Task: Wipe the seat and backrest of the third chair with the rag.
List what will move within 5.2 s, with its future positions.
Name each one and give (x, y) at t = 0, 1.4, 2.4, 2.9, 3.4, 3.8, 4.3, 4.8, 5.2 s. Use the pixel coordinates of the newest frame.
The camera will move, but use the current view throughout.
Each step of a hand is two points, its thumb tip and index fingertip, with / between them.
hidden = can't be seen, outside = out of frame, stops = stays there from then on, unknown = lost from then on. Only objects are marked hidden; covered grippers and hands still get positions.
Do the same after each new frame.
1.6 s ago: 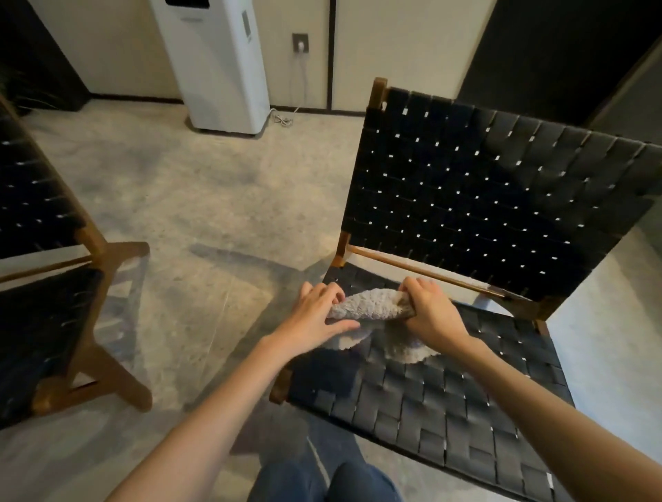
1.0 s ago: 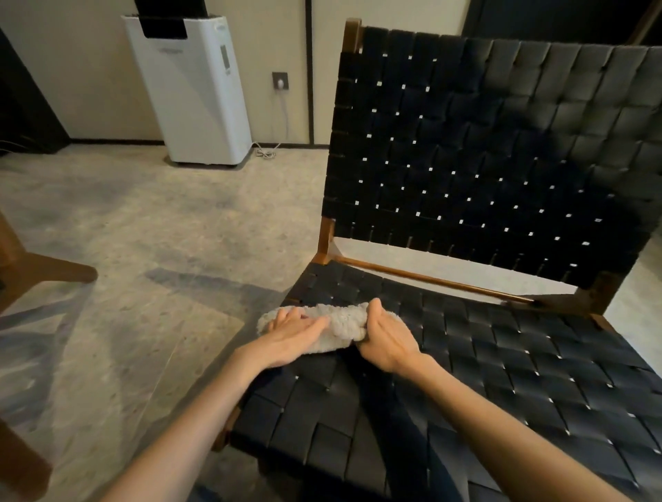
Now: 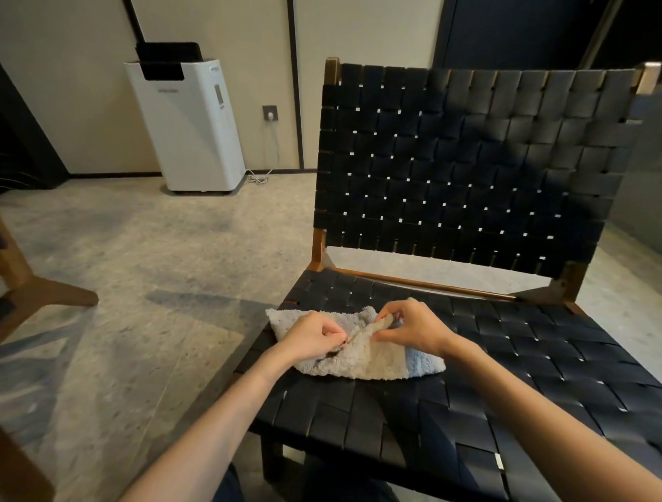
light grey fluffy rag: (358, 346) (337, 333) (285, 323) (315, 287) (313, 268) (303, 288) (251, 356) (296, 361) (331, 301)
left hand: (348, 333)/(347, 343) (282, 317)/(276, 288) (261, 325)/(253, 300) (283, 315)/(277, 295) (282, 301)/(283, 290) (252, 312)/(255, 295) (228, 330)/(234, 306) (267, 323)/(276, 304) (302, 315)/(297, 293)
right hand: (368, 335)/(374, 327) (377, 312)/(385, 296) (280, 316)/(283, 295) (298, 295)/(304, 277) (302, 268)/(312, 260) (297, 288)/(296, 277) (252, 377)/(239, 355) (293, 382)/(285, 351) (324, 310)/(327, 292)

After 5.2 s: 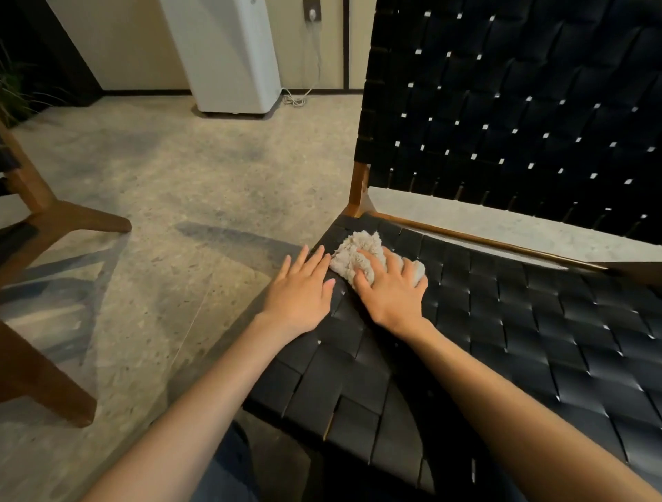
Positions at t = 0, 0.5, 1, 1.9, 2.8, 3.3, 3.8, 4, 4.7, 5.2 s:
light grey fluffy rag: (368, 259) (380, 218) (389, 253) (402, 376) (429, 235) (444, 283) (449, 403) (474, 435) (499, 297) (497, 251)
left hand: (331, 274)/(327, 246) (350, 260)/(347, 233) (345, 262)/(346, 240) (341, 284)/(347, 261) (407, 284)/(394, 252) (404, 292)/(398, 264) (401, 309)/(401, 284) (415, 315)/(411, 288) (456, 310)/(452, 283) (467, 293)/(470, 268)
right hand: (359, 269)/(365, 247) (378, 222)/(390, 210) (391, 261)/(393, 249) (406, 416)/(399, 361) (429, 238)/(440, 227) (451, 293)/(453, 282) (463, 432)/(452, 389) (494, 473)/(476, 421) (501, 309)/(503, 292) (499, 254)/(508, 252)

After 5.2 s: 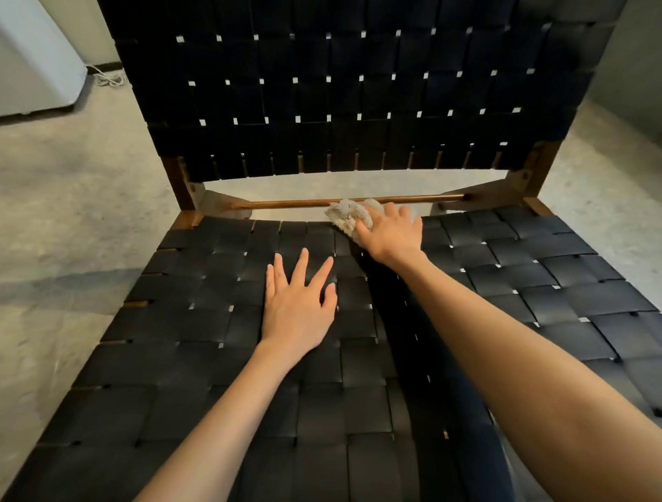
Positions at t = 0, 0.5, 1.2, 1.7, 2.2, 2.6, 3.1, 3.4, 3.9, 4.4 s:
light grey fluffy rag: (359, 215) (381, 249) (449, 448) (488, 379) (429, 231) (446, 210) (469, 259) (531, 353) outside (571, 306)
left hand: (331, 282)/(329, 250) (339, 302)/(331, 269) (366, 351)/(358, 312) (405, 344)/(395, 304) (409, 299)/(401, 265) (417, 287)/(411, 255) (426, 310)/(417, 275) (437, 336)/(428, 300) (518, 386)/(510, 341) (507, 354)/(501, 312)
right hand: (360, 220)/(370, 212) (385, 259)/(388, 241) (466, 495)/(453, 439) (497, 407)/(483, 359) (423, 240)/(428, 223) (446, 214)/(457, 208) (468, 272)/(467, 255) (534, 376)/(526, 350) outside (560, 317)/(579, 282)

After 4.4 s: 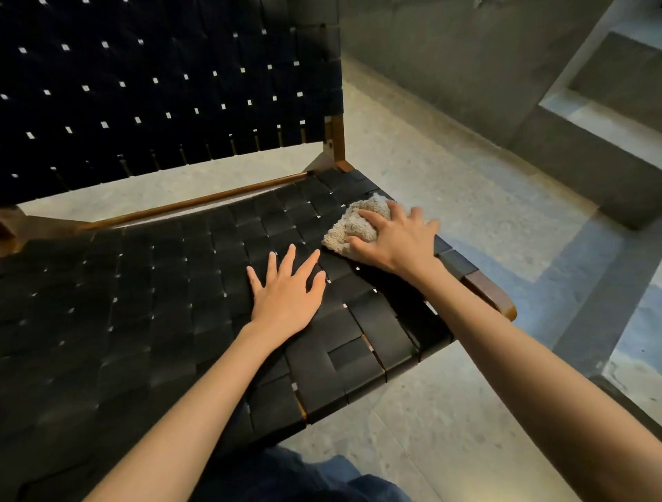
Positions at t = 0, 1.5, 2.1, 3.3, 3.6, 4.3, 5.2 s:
light grey fluffy rag: (359, 226) (260, 192) (317, 178) (331, 214) (321, 230) (321, 249) (292, 296)
left hand: (321, 271)/(316, 244) (222, 259)/(209, 236) (218, 259)/(205, 237) (219, 300)/(212, 273) (216, 303)/(210, 276) (207, 314)/(202, 287) (211, 324)/(203, 296)
right hand: (351, 235)/(363, 209) (253, 199)/(257, 195) (310, 191)/(321, 182) (323, 233)/(335, 218) (316, 248)/(322, 231) (312, 269)/(321, 251) (282, 318)/(296, 296)

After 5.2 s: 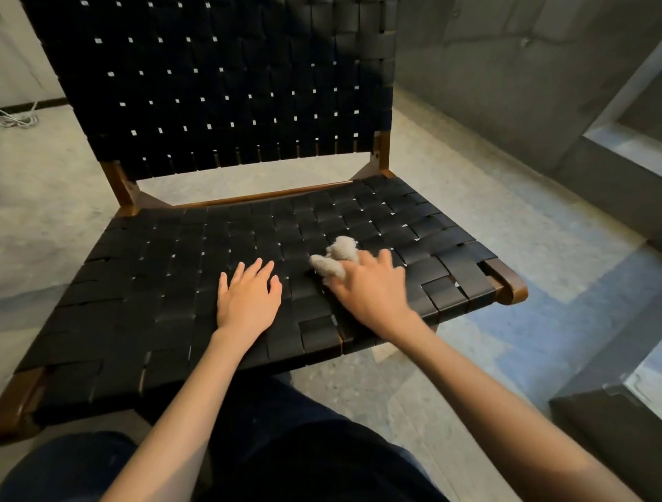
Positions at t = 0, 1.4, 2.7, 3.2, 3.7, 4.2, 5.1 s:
light grey fluffy rag: (338, 260) (129, 281) (218, 237) (137, 226) (237, 214) (147, 210) (166, 241)
left hand: (274, 274)/(269, 256) (63, 328)/(54, 306) (127, 274)/(105, 251) (129, 272)/(101, 247) (141, 251)/(125, 230) (143, 253)/(123, 229) (121, 274)/(101, 253)
right hand: (330, 273)/(341, 262) (126, 298)/(142, 283) (213, 248)/(221, 237) (139, 234)/(143, 228) (233, 223)/(238, 213) (141, 212)/(153, 212) (164, 241)/(173, 245)

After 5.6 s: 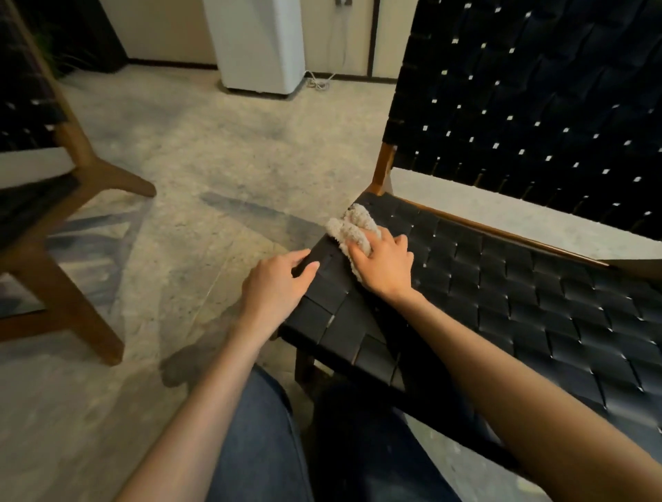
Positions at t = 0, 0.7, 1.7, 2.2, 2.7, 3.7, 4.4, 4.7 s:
light grey fluffy rag: (354, 231) (272, 281) (200, 395) (259, 407) (293, 408) (329, 350) (319, 307) (310, 314)
left hand: (315, 257)/(308, 243) (234, 290)/(249, 276) (187, 390)/(190, 370) (234, 385)/(226, 378) (300, 418)/(297, 387) (312, 325)/(297, 303) (311, 310)/(294, 288) (303, 321)/(299, 304)
right hand: (352, 239)/(356, 227) (270, 299)/(263, 282) (206, 412)/(193, 378) (276, 398)/(282, 389) (307, 412)/(298, 410) (332, 324)/(334, 315) (327, 329)/(334, 304) (316, 344)/(312, 325)

